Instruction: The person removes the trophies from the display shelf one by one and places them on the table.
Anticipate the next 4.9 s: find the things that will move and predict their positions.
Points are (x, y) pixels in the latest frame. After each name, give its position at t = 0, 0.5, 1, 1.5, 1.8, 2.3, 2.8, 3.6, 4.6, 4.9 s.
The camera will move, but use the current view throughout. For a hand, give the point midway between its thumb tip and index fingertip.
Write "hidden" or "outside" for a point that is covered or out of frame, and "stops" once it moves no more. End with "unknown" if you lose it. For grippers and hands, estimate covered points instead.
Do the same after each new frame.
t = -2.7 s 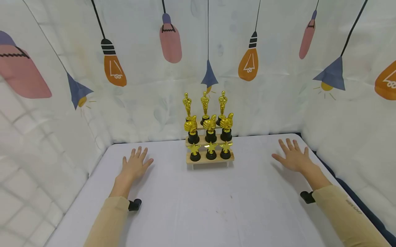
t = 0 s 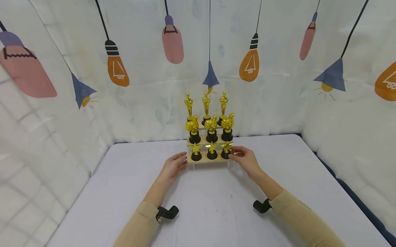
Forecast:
gold star trophy: (226, 150) (227, 150) (226, 150) (226, 151) (227, 151) (227, 152) (225, 154) (218, 162) (203, 173) (201, 174)
right hand: (224, 152) (223, 152) (222, 153) (222, 155) (222, 156) (222, 156) (220, 158) (212, 167) (197, 176) (193, 177)

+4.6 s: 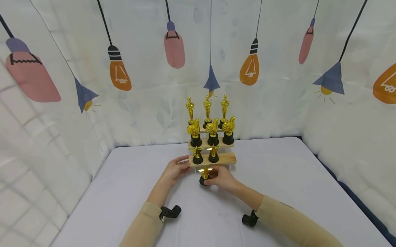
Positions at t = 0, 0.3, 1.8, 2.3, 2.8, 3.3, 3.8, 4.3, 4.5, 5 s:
gold star trophy: (213, 154) (213, 154) (213, 154) (213, 154) (213, 154) (213, 154) (213, 154) (215, 156) (217, 160) (215, 171)
right hand: (199, 179) (195, 180) (209, 164) (214, 153) (210, 154) (208, 157) (208, 158) (210, 160) (211, 164) (209, 174)

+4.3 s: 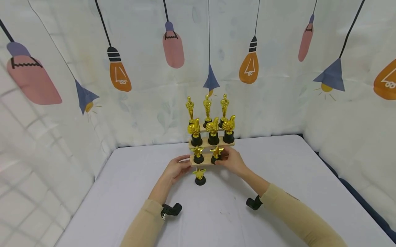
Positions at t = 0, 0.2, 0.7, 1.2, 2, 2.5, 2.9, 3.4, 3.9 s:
gold star trophy: (216, 155) (217, 159) (216, 170) (215, 174) stops
right hand: (211, 159) (212, 163) (210, 174) (209, 177) (210, 179) (215, 168) (211, 161) (202, 157) (197, 157)

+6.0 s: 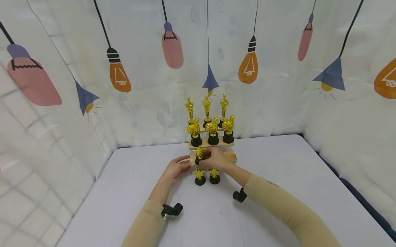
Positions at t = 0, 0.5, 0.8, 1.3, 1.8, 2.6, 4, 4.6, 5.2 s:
gold star trophy: (199, 156) (205, 155) (209, 157) (215, 156) (223, 158) (229, 169) (229, 173) stops
right hand: (194, 159) (200, 159) (203, 161) (210, 160) (219, 162) (225, 174) (225, 176) (235, 165) (235, 141)

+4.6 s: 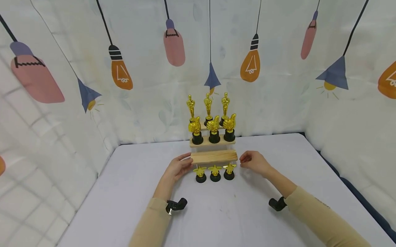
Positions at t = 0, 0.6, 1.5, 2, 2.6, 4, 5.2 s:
gold thumbs-up trophy: (230, 128) (230, 128) (230, 128) (229, 128) (229, 128) (231, 143) (211, 170)
right hand: (236, 164) (236, 139) (228, 133) (225, 131) (224, 133) (227, 148) (205, 176)

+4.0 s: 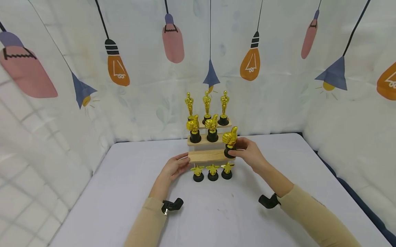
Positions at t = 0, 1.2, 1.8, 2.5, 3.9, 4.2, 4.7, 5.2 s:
gold thumbs-up trophy: (230, 142) (209, 170) (199, 181) (197, 184) (196, 182) stops
right hand: (226, 148) (203, 176) (194, 188) (191, 191) (191, 187) (190, 187) (193, 189) (203, 184)

